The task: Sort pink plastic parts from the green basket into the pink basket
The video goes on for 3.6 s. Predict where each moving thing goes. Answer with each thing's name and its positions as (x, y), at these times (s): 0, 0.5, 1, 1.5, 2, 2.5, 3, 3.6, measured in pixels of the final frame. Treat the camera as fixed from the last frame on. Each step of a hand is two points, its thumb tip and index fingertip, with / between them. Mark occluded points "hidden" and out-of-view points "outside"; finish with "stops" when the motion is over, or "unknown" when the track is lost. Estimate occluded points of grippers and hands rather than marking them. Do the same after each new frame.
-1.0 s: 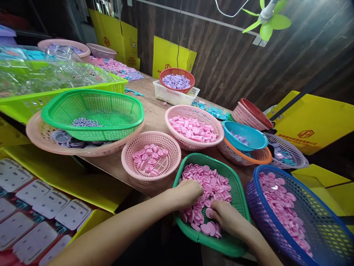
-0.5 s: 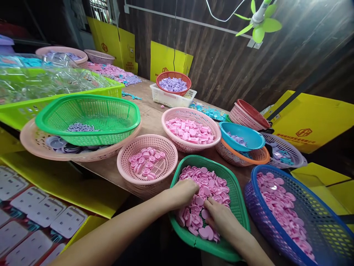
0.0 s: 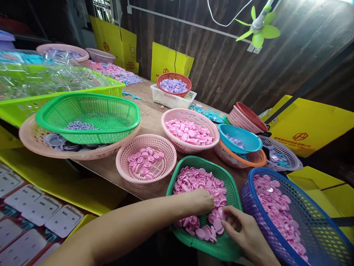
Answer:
small pink plastic part: (222, 215) (222, 209) (210, 196) (206, 196) (204, 197) (203, 200) hidden hidden
left hand: (208, 206)/(208, 208) (211, 200)/(212, 199) (209, 193)/(209, 192) (204, 192)/(209, 188) (201, 192)/(206, 188) (203, 198)/(209, 201) (162, 161)/(169, 151) (190, 184)/(196, 179)
right hand: (225, 221)/(222, 214) (223, 216)/(220, 205) (213, 203)/(212, 191) (208, 203)/(207, 191) (209, 203)/(207, 191) (202, 208)/(203, 197) (205, 198)/(197, 192) (200, 199)/(193, 197)

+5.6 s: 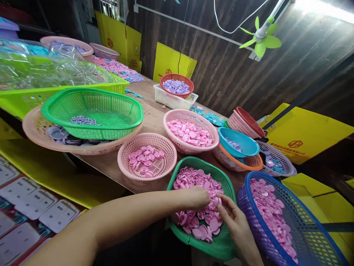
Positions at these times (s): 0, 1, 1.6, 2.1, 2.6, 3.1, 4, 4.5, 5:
small pink plastic part: (218, 202) (211, 198) (205, 201) (205, 199) (205, 199) (205, 197) hidden hidden hidden
right hand: (220, 205)/(217, 195) (213, 204)/(213, 193) (205, 207)/(204, 196) (206, 205)/(209, 194) (205, 206)/(206, 195) (203, 203)/(206, 196) (203, 204)/(195, 196) (204, 216)/(195, 206) (218, 202)/(215, 196)

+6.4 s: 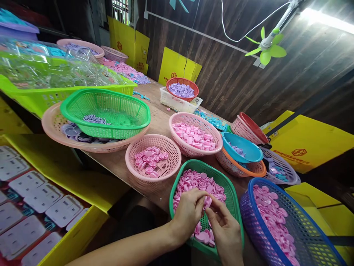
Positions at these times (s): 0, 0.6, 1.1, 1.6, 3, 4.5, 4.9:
left hand: (206, 198)/(213, 199) (183, 179)/(189, 177) (196, 186)/(198, 188) (206, 186)/(207, 188) (212, 202)/(216, 194) (189, 203)/(191, 202) (192, 202)/(193, 202)
right hand: (208, 210)/(209, 197) (203, 212)/(199, 208) (208, 219)/(199, 212) (208, 217)/(202, 215) (218, 206)/(215, 195) (206, 211)/(198, 208) (204, 210)/(195, 204)

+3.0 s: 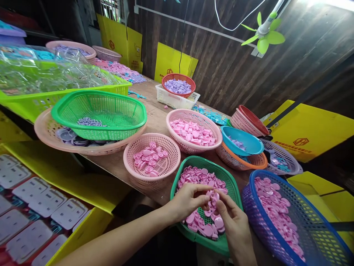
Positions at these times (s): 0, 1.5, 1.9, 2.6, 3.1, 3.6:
left hand: (212, 199)/(216, 190) (190, 200)/(192, 198) (193, 199)/(194, 198) (208, 189)/(212, 188) (206, 190)/(207, 183) (205, 195)/(205, 187)
right hand: (218, 201)/(215, 191) (207, 207)/(200, 204) (206, 206)/(196, 200) (207, 196)/(207, 187) (208, 193)/(208, 186) (205, 196)/(206, 190)

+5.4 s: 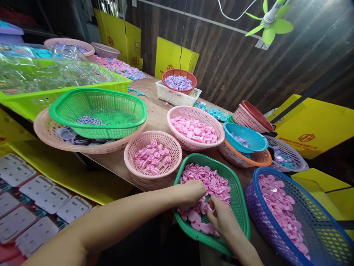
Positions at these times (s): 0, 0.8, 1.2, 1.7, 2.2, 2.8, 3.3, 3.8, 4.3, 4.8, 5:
small pink plastic part: hidden hidden hidden hidden hidden (214, 198) (212, 195) (214, 195) (212, 196) (209, 195) (207, 191)
left hand: (197, 198)/(199, 200) (213, 200)/(213, 189) (214, 202)/(216, 191) (191, 174)/(193, 168) (191, 208)/(195, 203) (213, 194)/(216, 195) (214, 195)/(216, 190) (213, 195)/(216, 189) (213, 197)/(217, 189) (210, 199)/(213, 191) (209, 195)/(213, 188)
right hand: (209, 208)/(209, 209) (215, 199)/(214, 189) (213, 199)/(209, 191) (204, 198)/(202, 187) (209, 209)/(202, 196) (215, 198)/(210, 188) (213, 202)/(212, 186) (216, 200)/(214, 189) (215, 201)/(211, 189) (209, 201)/(208, 191) (208, 195)/(206, 186)

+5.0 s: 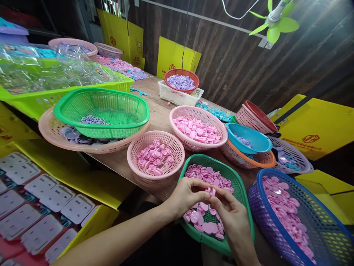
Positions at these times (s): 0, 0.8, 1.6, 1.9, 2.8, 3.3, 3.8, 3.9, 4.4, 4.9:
small pink plastic part: hidden hidden (222, 193) (214, 193) (214, 193) (214, 195) (206, 190) hidden hidden hidden
left hand: (214, 197)/(217, 189) (199, 187)/(201, 190) (223, 191)/(223, 192) (215, 189)/(216, 187) (214, 195)/(217, 191) (214, 196)/(216, 193) (207, 190)/(209, 186) (181, 168)/(183, 164) (189, 182)/(194, 185) unknown
right hand: (212, 196)/(210, 188) (213, 209)/(209, 209) (224, 199)/(223, 188) (217, 203)/(215, 188) (216, 199)/(215, 188) (217, 201)/(214, 189) (208, 194)/(206, 184) (206, 196)/(202, 187) (201, 202)/(197, 200) (205, 202)/(196, 198)

